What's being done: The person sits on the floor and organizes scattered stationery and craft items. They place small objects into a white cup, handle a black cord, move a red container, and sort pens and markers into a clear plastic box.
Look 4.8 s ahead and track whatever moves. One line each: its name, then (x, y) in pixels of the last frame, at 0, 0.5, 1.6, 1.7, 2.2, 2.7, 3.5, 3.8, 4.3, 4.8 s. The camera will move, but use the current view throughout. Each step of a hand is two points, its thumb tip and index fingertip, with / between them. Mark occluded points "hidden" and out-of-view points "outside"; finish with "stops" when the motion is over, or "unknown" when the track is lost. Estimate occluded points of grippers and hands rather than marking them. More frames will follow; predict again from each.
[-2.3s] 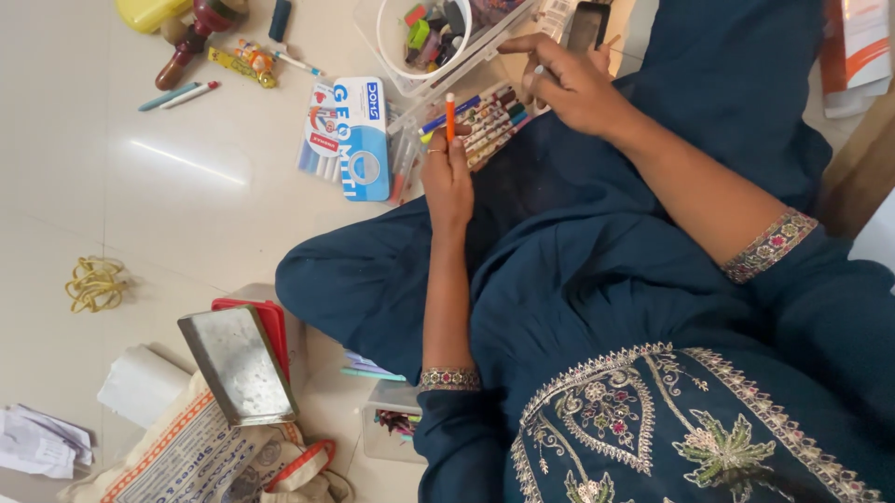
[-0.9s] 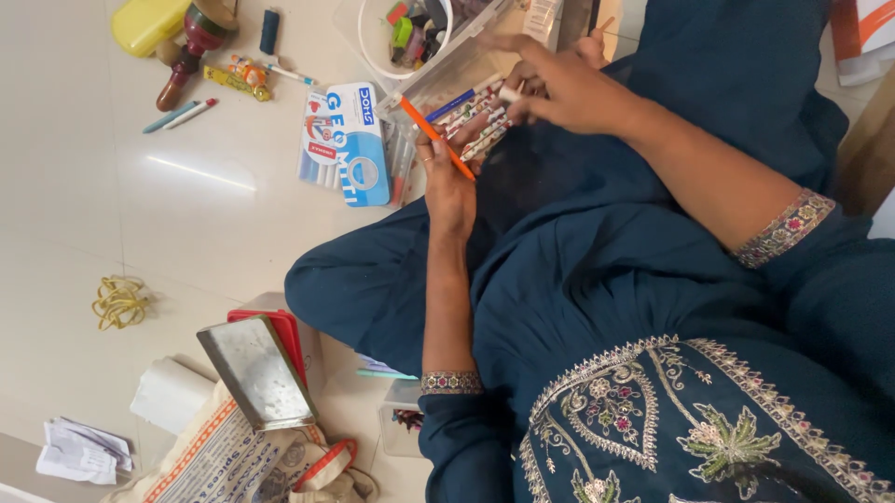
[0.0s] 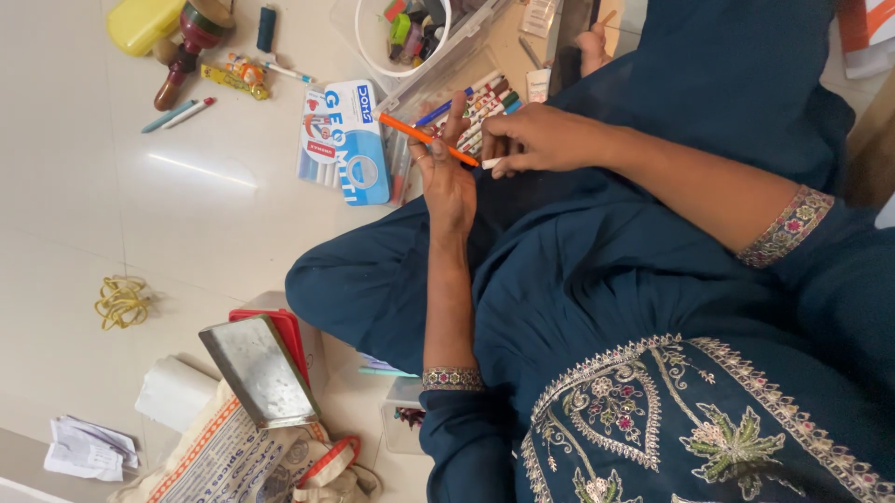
orange pen: (427, 140) (427, 137) (454, 98) (461, 90) (452, 100) (454, 112) stops
small white pen cap: (491, 163) (482, 146) (503, 73) (508, 67) hidden hidden hidden hidden hidden hidden
white marker with yellow cap: (471, 102) (471, 102) (471, 102) (471, 102) (471, 102) (471, 102) (471, 102) (466, 135) (509, 44) (453, 120)
left hand: (433, 139)/(414, 105) (443, 138)/(431, 111) (434, 136)/(415, 119) (414, 140)/(401, 125) (417, 138)/(410, 126) (393, 142)/(410, 126) (380, 159)/(399, 127) (380, 160)/(399, 127) (380, 166)/(403, 118) (384, 168)/(404, 109)
right hand: (495, 173)/(495, 157) (482, 156)/(488, 142) (501, 87)/(497, 70) (513, 77)/(506, 62) (482, 85)/(472, 72) (464, 122)/(458, 114) (475, 129)/(467, 111) (475, 129)/(466, 119) (512, 40)/(506, 32) (456, 135)/(460, 101)

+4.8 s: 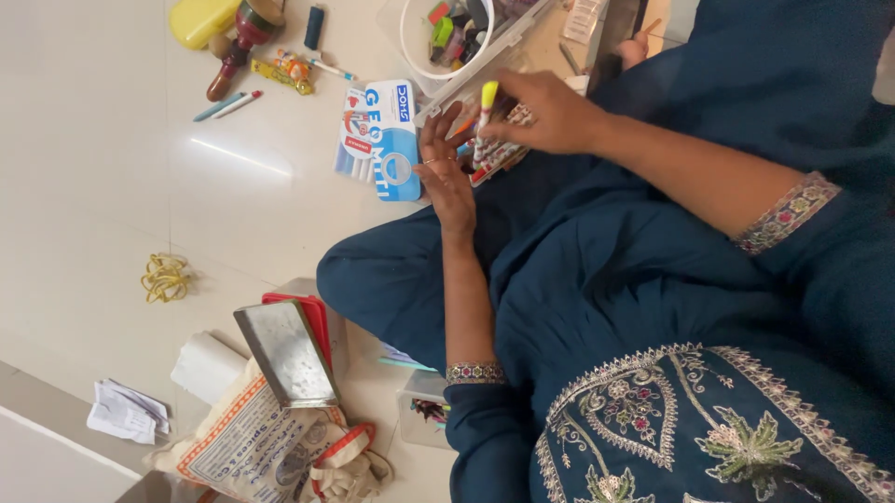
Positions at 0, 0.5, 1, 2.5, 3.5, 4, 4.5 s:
white marker with yellow cap: (484, 123) (473, 138) (470, 152) (499, 122) (497, 115) hidden hidden
clear plastic pencil case: (494, 136) (494, 136) (494, 136) (494, 136) (510, 126) (510, 125) (510, 118)
left hand: (413, 167)/(435, 110) (431, 167)/(446, 107) (437, 168)/(452, 108) (424, 158)/(430, 124) (424, 157)/(411, 130) (423, 160)/(438, 135) (483, 158)/(453, 145)
right hand: (485, 137)/(491, 104) (477, 152)/(478, 124) (478, 170)/(469, 141) (538, 88)/(523, 78) (554, 85)/(542, 74) (593, 17)/(582, 5) (562, 98)/(548, 60)

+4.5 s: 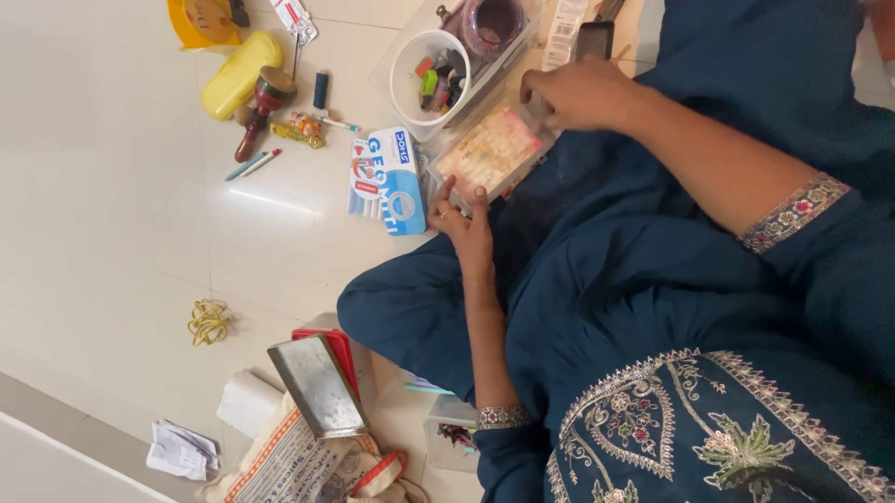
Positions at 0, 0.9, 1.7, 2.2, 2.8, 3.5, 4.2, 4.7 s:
clear plastic pencil case: (491, 152) (470, 165) (478, 184) (479, 178) (473, 175) (437, 187) (373, 210) (379, 197)
blue and white DOMS geometry box: (390, 179) (390, 179) (390, 179) (390, 179) (390, 179) (369, 175) (316, 199) (331, 192)
left hand: (477, 187)/(450, 177) (464, 199)/(424, 182) (452, 204)/(424, 195) (452, 202)/(427, 194) (420, 210)/(390, 192) (416, 194)/(353, 169) (349, 199)/(308, 210) (358, 192)/(325, 196)
right hand: (546, 127)/(530, 94) (509, 157)/(486, 132) (500, 137)/(488, 120) (497, 138)/(481, 99) (514, 135)/(486, 106) (499, 153)/(472, 130) (437, 221)/(423, 215) (440, 219)/(421, 211)

